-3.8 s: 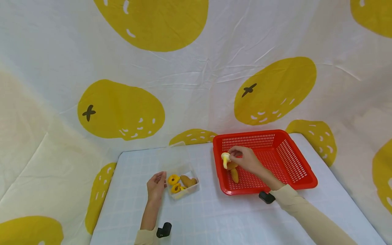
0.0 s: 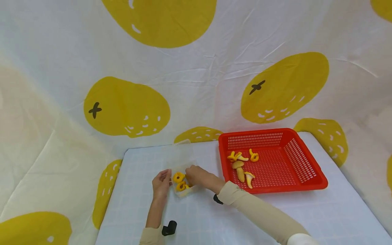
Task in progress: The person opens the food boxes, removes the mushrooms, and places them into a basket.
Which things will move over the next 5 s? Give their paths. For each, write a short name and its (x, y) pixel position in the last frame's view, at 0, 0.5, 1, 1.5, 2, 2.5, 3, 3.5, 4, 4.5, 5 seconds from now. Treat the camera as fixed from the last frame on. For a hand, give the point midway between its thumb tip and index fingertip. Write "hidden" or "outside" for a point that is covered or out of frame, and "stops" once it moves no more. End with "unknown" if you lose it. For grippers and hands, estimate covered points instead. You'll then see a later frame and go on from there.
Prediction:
large brown mushroom: (189, 182) (190, 180) (191, 177) (192, 175) (203, 167) (221, 161) (243, 161) (256, 168) (261, 178) stops
right hand: (187, 183) (185, 181) (184, 179) (188, 171) (200, 161) (221, 154) (244, 155) (256, 163) (259, 172) (256, 166) (239, 159)

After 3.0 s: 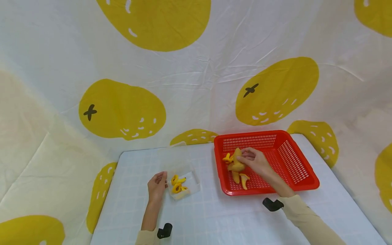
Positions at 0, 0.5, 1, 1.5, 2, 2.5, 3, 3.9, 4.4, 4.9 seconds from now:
large brown mushroom: (238, 161) (250, 168) (255, 178) stops
yellow chanterelle mushroom: (183, 188) (183, 188) (183, 188) (183, 188) (183, 188) (183, 188) (183, 188) (183, 188) (181, 186) (184, 179)
right hand: (239, 156) (251, 164) (254, 173) (251, 167) (234, 160) (214, 159) (194, 167) (179, 188) (182, 186) (187, 176)

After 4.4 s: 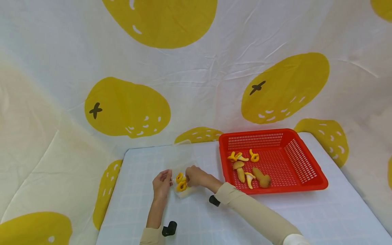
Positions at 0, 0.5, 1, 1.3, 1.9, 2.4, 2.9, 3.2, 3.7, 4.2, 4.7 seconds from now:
yellow chanterelle mushroom: (186, 184) (189, 178) (205, 165) (216, 161) (236, 166) (236, 178) (235, 182) stops
right hand: (187, 185) (191, 174) (207, 164) (218, 161) (239, 165) (237, 176) (233, 178) (226, 170) (211, 164) (195, 167) (183, 173)

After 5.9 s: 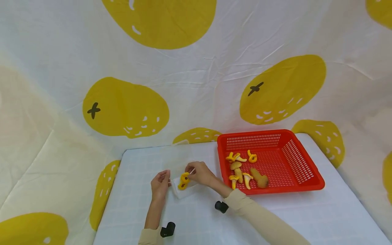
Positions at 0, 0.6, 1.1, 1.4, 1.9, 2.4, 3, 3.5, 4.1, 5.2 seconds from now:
yellow chanterelle mushroom: (185, 178) (201, 166) (221, 160) (231, 159) (245, 164) (246, 168) stops
right hand: (186, 176) (201, 167) (223, 161) (234, 160) (249, 164) (247, 167) (230, 162) (208, 162) (189, 174) (180, 185)

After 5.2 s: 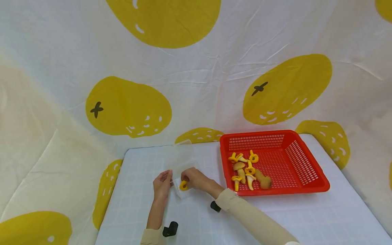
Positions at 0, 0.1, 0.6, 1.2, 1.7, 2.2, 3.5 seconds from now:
yellow chanterelle mushroom: (184, 184) (184, 184) (189, 180) (201, 172) (221, 167) (239, 171) (245, 185)
right hand: (182, 185) (183, 184) (187, 182) (202, 176) (222, 170) (242, 175) (254, 176)

